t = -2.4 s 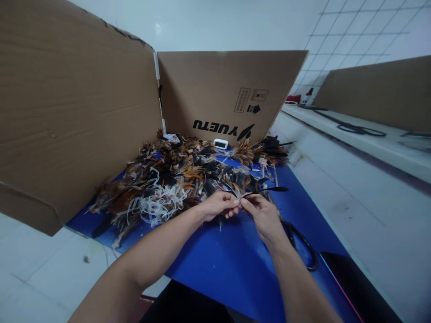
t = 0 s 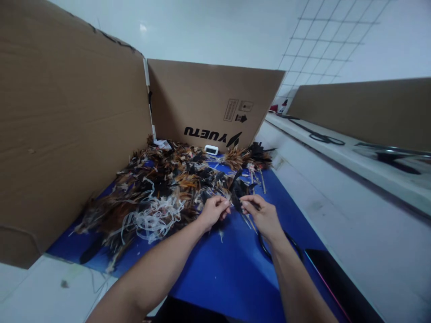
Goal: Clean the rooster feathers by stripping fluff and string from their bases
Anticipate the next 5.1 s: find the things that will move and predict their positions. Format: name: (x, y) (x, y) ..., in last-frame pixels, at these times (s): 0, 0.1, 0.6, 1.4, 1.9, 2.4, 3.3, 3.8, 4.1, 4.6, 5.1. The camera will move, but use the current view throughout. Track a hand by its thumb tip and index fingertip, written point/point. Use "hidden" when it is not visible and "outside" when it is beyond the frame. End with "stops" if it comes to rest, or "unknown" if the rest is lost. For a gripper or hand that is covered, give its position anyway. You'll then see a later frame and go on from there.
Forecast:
bunch of black and brown feathers: (232, 187) (234, 189) (240, 197) (244, 197) (236, 186) (248, 197) (201, 167) (200, 165) (202, 165) (201, 167) (211, 170)
left hand: (232, 201)/(229, 207) (234, 202)/(230, 209) (238, 208)/(233, 215) (240, 212)/(234, 219) (235, 203)/(231, 209) (238, 210)/(234, 215) (205, 185)/(204, 190) (205, 185)/(204, 190) (206, 185)/(205, 191) (205, 185)/(205, 190) (211, 190)/(211, 196)
right hand: (243, 201)/(242, 200) (241, 203)/(239, 202) (243, 208)/(238, 205) (241, 211)/(233, 211) (238, 206)/(239, 202) (236, 207)/(236, 206) (220, 223)/(216, 212) (216, 219)/(213, 207) (196, 225)/(195, 207) (203, 223)/(202, 208) (221, 218)/(211, 217)

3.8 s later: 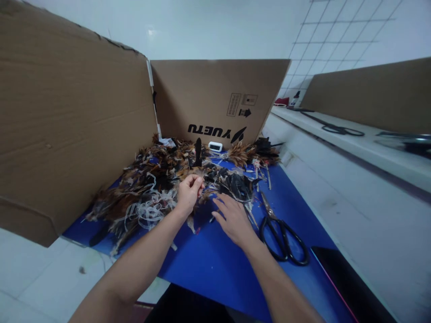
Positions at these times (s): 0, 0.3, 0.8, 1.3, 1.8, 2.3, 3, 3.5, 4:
bunch of black and brown feathers: (198, 159) (199, 159) (199, 160) (209, 164) (217, 164) (215, 166) (216, 170) stops
small brown feather: hidden hidden hidden (214, 205) (213, 207) (217, 203) (221, 204) (226, 201) (216, 205)
left hand: (203, 178)/(202, 183) (203, 178)/(203, 184) (203, 178)/(203, 183) (209, 183)/(209, 189) (212, 187)/(212, 193) (211, 186)/(211, 192) (213, 188)/(213, 195) (217, 191)/(214, 198) (217, 190)/(214, 197)
right hand: (215, 211)/(212, 200) (195, 217)/(195, 201) (203, 215)/(202, 202) (221, 211)/(211, 210) (220, 209)/(214, 212) (224, 203)/(219, 199) (227, 200)/(229, 194) (233, 197)/(234, 193) (215, 209)/(219, 213)

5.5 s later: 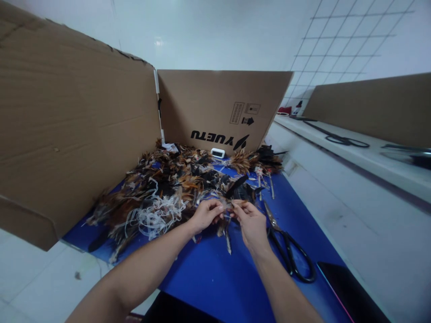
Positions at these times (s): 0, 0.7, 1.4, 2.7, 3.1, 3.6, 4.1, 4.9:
bunch of black and brown feathers: (232, 190) (232, 192) (233, 193) (224, 183) (223, 180) (221, 180) (227, 186) (235, 195)
brown feather with pale quill: (227, 238) (227, 238) (227, 238) (227, 238) (229, 240) (231, 229) (235, 208) hidden
right hand: (233, 205)/(234, 204) (229, 208)/(232, 206) (228, 208)/(231, 205) (225, 222)/(229, 227) (231, 238)/(231, 242) (229, 227)/(232, 230) (241, 203)/(247, 196) (237, 203)/(243, 198)

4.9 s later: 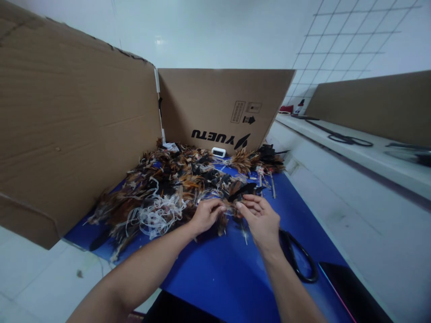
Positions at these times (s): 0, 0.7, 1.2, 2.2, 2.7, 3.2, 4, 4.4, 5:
bunch of black and brown feathers: (236, 195) (236, 196) (241, 198) (238, 200) (238, 199) (238, 198) (222, 178) stops
fluffy brown feather: (221, 229) (221, 229) (221, 229) (221, 229) (221, 229) (221, 229) (221, 229) (220, 222) (225, 207)
left hand: (226, 207)/(226, 213) (226, 207)/(225, 213) (226, 208)/(226, 213) (224, 209)/(224, 215) (225, 210)/(226, 215) (224, 210)/(226, 215) (217, 197)/(217, 204) stops
right hand: (238, 203)/(245, 198) (236, 204)/(243, 198) (235, 205)/(244, 199) (232, 205)/(242, 201) (232, 205)/(240, 201) (249, 198)/(256, 196) (230, 217)/(230, 219) (226, 229)/(226, 233) (226, 217)/(228, 210)

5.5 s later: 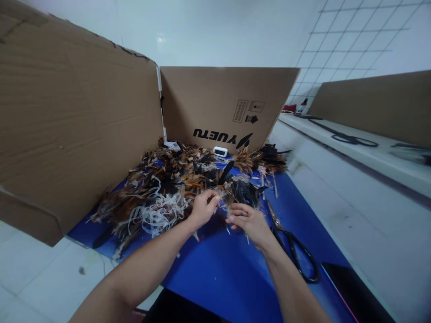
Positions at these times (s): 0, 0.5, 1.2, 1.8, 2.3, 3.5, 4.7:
bunch of black and brown feathers: (224, 176) (225, 176) (226, 177) (232, 187) (239, 197) (241, 200) (240, 196)
fluffy brown feather: (228, 205) (230, 205) (230, 208) (242, 206) (245, 205) hidden hidden
left hand: (219, 196)/(219, 203) (219, 197)/(219, 203) (220, 197)/(219, 204) (223, 201)/(223, 209) (224, 206)/(226, 208) stops
right hand: (228, 216)/(230, 207) (229, 212)/(232, 213) (229, 213)/(232, 209) (244, 201)/(244, 199) (240, 204)/(242, 202) (232, 208)/(236, 208) (231, 207)/(231, 209)

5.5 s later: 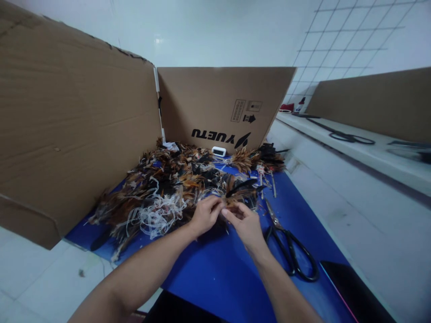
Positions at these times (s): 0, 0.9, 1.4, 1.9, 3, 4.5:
bunch of black and brown feathers: (236, 190) (215, 177) (215, 176) (215, 176) (217, 177) (219, 177)
slender black feather: hidden hidden (255, 222) (252, 219) (259, 208) (260, 198)
left hand: (222, 204)/(224, 208) (217, 195)/(214, 203) stops
right hand: (223, 210)/(226, 206) (220, 220)/(214, 220) (266, 212)/(262, 213) (260, 221)/(259, 225) (263, 212)/(259, 206) (263, 205)/(264, 209)

